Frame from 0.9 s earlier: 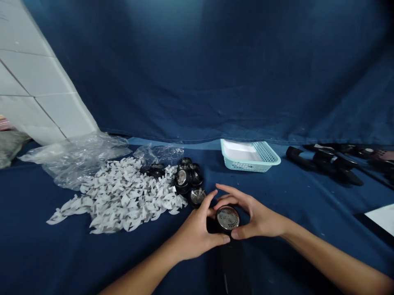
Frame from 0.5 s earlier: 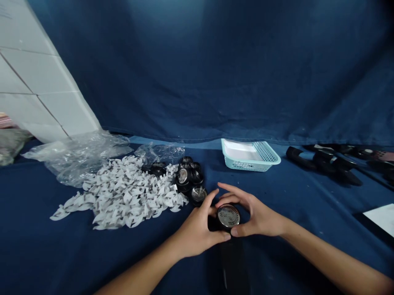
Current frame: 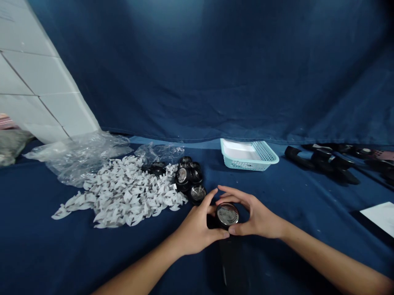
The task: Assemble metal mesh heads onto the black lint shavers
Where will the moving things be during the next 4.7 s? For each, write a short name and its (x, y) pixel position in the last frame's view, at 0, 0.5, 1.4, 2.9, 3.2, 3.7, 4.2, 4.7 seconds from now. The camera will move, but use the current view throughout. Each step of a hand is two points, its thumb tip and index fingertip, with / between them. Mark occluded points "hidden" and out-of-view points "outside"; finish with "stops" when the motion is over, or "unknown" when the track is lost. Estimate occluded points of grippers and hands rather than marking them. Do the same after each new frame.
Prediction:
black lint shaver with metal mesh head: (227, 220) (227, 218) (227, 218) (228, 218) (229, 218) (238, 200) (235, 214) (232, 220)
left hand: (229, 236)/(218, 189) (231, 235)/(218, 189) (230, 237)/(218, 189) (230, 236)/(218, 189) (225, 229)/(224, 193) (228, 231)/(219, 191) (222, 224)/(223, 194) (223, 209)/(221, 210)
right hand: (232, 234)/(220, 187) (225, 229)/(220, 193) (216, 227)/(217, 196) (228, 230)/(224, 204) (245, 196)/(227, 189) (248, 220)/(235, 191) (239, 229)/(242, 199) (241, 224)/(238, 206)

